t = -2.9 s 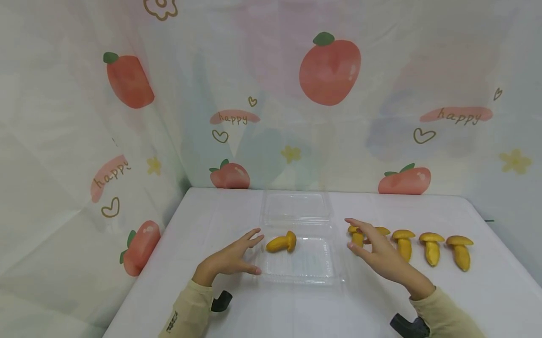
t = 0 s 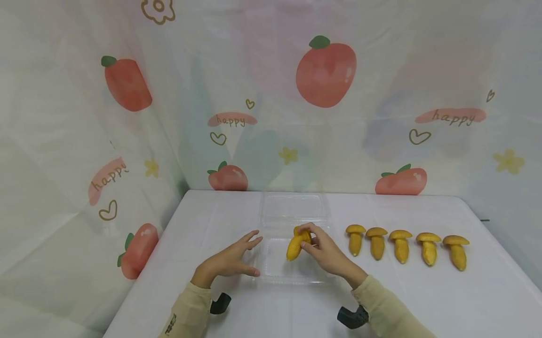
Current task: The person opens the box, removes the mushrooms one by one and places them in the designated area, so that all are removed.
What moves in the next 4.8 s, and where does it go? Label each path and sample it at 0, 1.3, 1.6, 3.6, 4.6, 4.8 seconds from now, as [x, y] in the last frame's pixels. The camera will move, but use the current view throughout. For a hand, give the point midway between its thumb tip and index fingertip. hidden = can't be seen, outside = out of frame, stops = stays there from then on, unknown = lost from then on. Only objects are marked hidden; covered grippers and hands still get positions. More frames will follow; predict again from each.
yellow mushroom: [297, 242] [322, 233] [332, 231] [382, 233] [418, 238] [427, 238]
right hand: [307, 238] [328, 227] [334, 229] [389, 229] [426, 235] [433, 234]

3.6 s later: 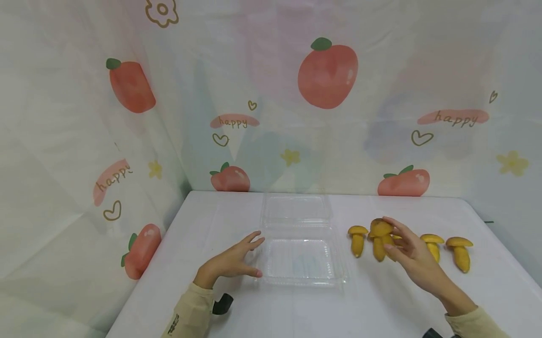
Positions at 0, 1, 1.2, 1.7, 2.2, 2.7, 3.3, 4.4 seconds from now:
yellow mushroom: [384, 234] [420, 239] [429, 240] [450, 240] [462, 244] [475, 243] [490, 248] [492, 255]
right hand: [391, 230] [428, 236] [435, 236] [454, 234] [466, 236] [480, 236] [501, 242] [506, 251]

